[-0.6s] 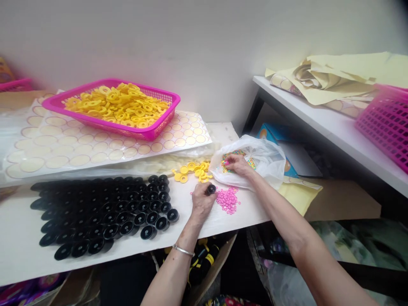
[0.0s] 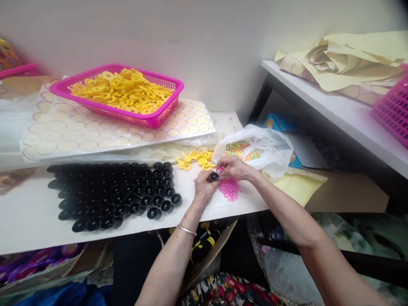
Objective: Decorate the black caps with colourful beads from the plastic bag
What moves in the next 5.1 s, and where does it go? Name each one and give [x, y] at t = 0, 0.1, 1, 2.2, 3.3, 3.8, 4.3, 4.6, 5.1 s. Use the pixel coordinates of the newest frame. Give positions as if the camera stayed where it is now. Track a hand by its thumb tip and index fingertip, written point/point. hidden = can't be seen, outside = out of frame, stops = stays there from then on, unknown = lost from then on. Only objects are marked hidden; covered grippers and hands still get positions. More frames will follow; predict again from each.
black cap: [214, 176] [214, 176] [211, 184] [187, 182] stops
black cap: [176, 200] [176, 200] [176, 200] hidden [207, 195] [208, 194] [207, 194] [210, 190] [214, 192]
left hand: [220, 180]/[217, 175] [220, 180]/[217, 175] [217, 189]/[214, 180] [178, 205]/[181, 195] [211, 199]/[206, 188] [213, 198]/[211, 191] [212, 199]/[209, 191] [215, 196]/[212, 188] [220, 196]/[218, 190]
right hand: [221, 173]/[219, 172] [221, 174]/[219, 175] [232, 156]/[232, 158] [183, 168]/[184, 169] [235, 152]/[235, 150] [234, 154]/[231, 154] [228, 155]/[228, 153] [227, 168]/[226, 164] [222, 192]/[220, 194]

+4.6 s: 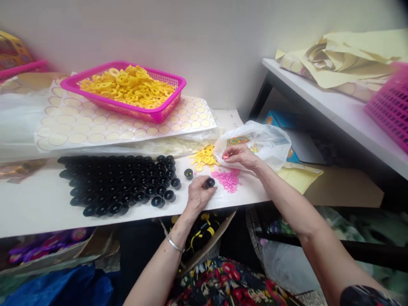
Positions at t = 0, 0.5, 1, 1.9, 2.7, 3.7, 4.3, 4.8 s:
black cap: [189, 173] [189, 173] [189, 173] [189, 173] [191, 154] stops
black cap: [210, 183] [214, 185] [211, 186] [196, 191] [187, 163] [184, 157] stops
black cap: [175, 183] [175, 183] [175, 183] [175, 183] hidden hidden [201, 181] [204, 176]
left hand: [214, 188]/[212, 181] [219, 188]/[217, 183] [217, 190]/[214, 183] [199, 193]/[196, 185] [185, 167]/[188, 165] [179, 187]/[175, 185] [199, 184]/[202, 182] [209, 179]/[206, 168]
right hand: [226, 161]/[225, 158] [221, 183]/[219, 185] [219, 171]/[219, 170] [204, 166]/[203, 166] [192, 157]/[190, 155] [219, 176]/[218, 179] [233, 147]/[231, 144] [231, 146]/[226, 146]

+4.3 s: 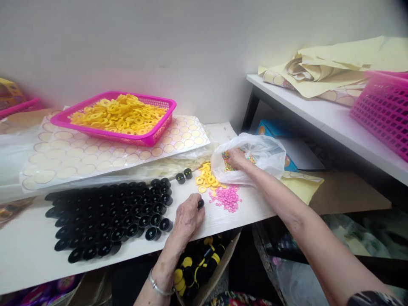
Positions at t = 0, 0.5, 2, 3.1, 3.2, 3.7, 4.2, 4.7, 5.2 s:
black cap: [200, 203] [203, 197] [226, 171] [190, 184] stops
white plastic bag of colourful beads: [249, 158] [249, 158] [249, 158] [252, 155] [259, 153] [256, 163] stops
left hand: [198, 207]/[201, 204] [209, 200]/[204, 188] [232, 176]/[232, 168] [230, 163]/[232, 161] [235, 154]/[237, 158] [225, 179]/[228, 181] [214, 224]/[219, 220] [172, 237]/[162, 236] [180, 222]/[168, 226]
right hand: [230, 161]/[228, 158] [228, 160]/[223, 160] [235, 165]/[225, 159] [249, 158]/[248, 161] [258, 152]/[257, 155] [250, 188]/[252, 192] [248, 209]/[243, 208] [229, 224]/[224, 224] [225, 201]/[223, 205]

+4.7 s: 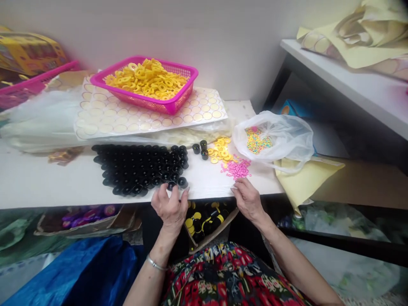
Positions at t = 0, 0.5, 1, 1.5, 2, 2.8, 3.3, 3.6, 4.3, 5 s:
black cap: [182, 182] [184, 179] [213, 174] [213, 173] [213, 174] [213, 173] [235, 151] [240, 151] [247, 139] [238, 147]
left hand: [187, 190]/[179, 187] [193, 180]/[184, 182] [217, 176]/[213, 171] [219, 177]/[215, 168] [220, 178]/[216, 170] [219, 178]/[214, 170] [243, 158]/[239, 152] [247, 159]/[244, 153] [252, 146]/[253, 141] [242, 154]/[241, 148]
right hand: [236, 187]/[232, 188] [235, 170]/[232, 172] [249, 176]/[244, 173] [259, 131]/[255, 134] unknown

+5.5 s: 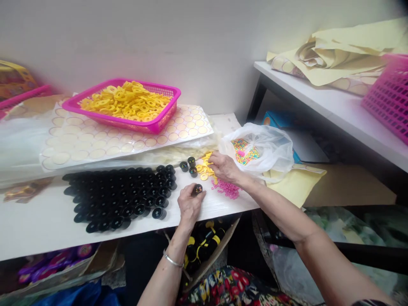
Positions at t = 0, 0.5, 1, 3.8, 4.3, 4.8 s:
black cap: [198, 189] [188, 176] [186, 173] stops
cardboard box of black and yellow parts: [205, 247] [205, 247] [205, 247] [199, 239] [203, 241] [205, 239]
left hand: [203, 191]/[199, 184] [192, 179]/[189, 177] [213, 207]/[213, 200] [210, 270]/[211, 266] [208, 259]/[204, 246] [163, 214]/[158, 215]
right hand: [210, 165]/[209, 167] [224, 190]/[219, 191] [250, 192]/[247, 191] [232, 218]/[230, 212] [234, 223]/[236, 226] [249, 191]/[247, 196]

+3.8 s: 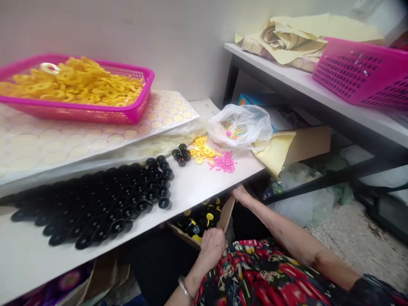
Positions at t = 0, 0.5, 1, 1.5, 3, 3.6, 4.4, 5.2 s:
black cap: [164, 203] [164, 203] [160, 204] [207, 185] [211, 178] [213, 178] [219, 148] [222, 145]
cardboard box of black and yellow parts: [203, 221] [208, 220] [210, 217] stops
left hand: [222, 238]/[221, 236] [223, 225]/[215, 218] [169, 202]/[162, 206] [214, 185]/[209, 181] [219, 178]/[213, 175] [220, 178]/[213, 175] [227, 149]/[222, 146] [224, 146]/[222, 145]
right hand: [231, 191]/[227, 187] [233, 194]/[236, 196] [246, 159]/[244, 164] [226, 132]/[223, 133] stops

